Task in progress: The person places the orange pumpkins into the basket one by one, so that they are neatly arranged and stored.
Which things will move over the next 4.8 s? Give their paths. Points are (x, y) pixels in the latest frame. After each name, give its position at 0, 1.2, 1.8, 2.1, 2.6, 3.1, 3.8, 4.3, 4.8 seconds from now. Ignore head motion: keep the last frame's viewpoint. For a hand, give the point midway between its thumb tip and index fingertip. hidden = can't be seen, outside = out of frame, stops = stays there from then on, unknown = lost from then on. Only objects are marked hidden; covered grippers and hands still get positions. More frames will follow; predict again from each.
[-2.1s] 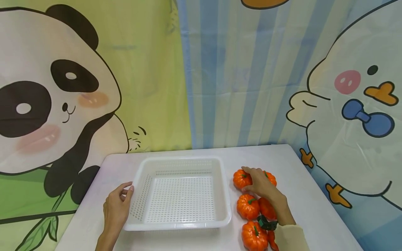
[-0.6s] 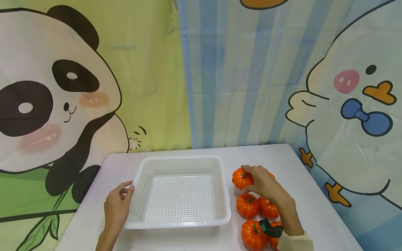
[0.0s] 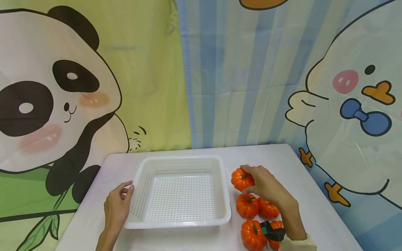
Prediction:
small orange pumpkin: (242, 179) (237, 181) (231, 184) (228, 185) (220, 187) (211, 191) (204, 194) (199, 197) (193, 198)
right hand: (240, 182) (235, 183) (229, 185) (226, 186) (218, 189) (208, 192) (201, 196) (196, 200) (190, 201)

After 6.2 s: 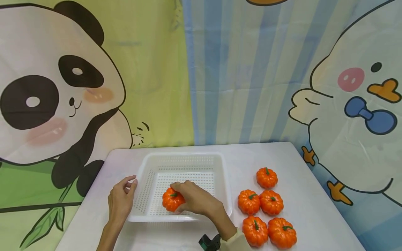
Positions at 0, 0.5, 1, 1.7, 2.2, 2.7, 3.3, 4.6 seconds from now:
small orange pumpkin: (173, 199) (169, 199) (164, 200) (158, 202) (156, 203) stops
right hand: (171, 204) (166, 202) (162, 204) (156, 205) (154, 208) stops

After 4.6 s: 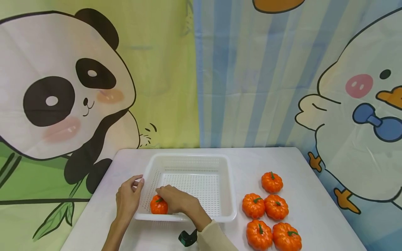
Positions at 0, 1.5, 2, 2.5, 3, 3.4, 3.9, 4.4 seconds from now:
right hand: (158, 206) (187, 184) (204, 179) (225, 176) (242, 174) (249, 175) (259, 175) (268, 177)

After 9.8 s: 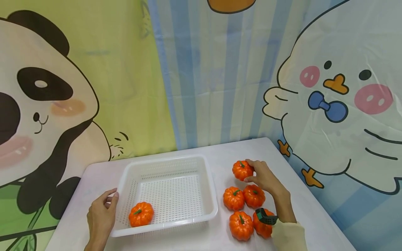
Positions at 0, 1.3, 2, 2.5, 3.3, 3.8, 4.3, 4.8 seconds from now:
small orange pumpkin: (242, 170) (237, 170) (235, 171) (233, 171) (227, 169) (219, 170) (213, 171) (206, 173)
right hand: (243, 171) (238, 170) (236, 171) (235, 171) (228, 170) (221, 171) (215, 171) (207, 174)

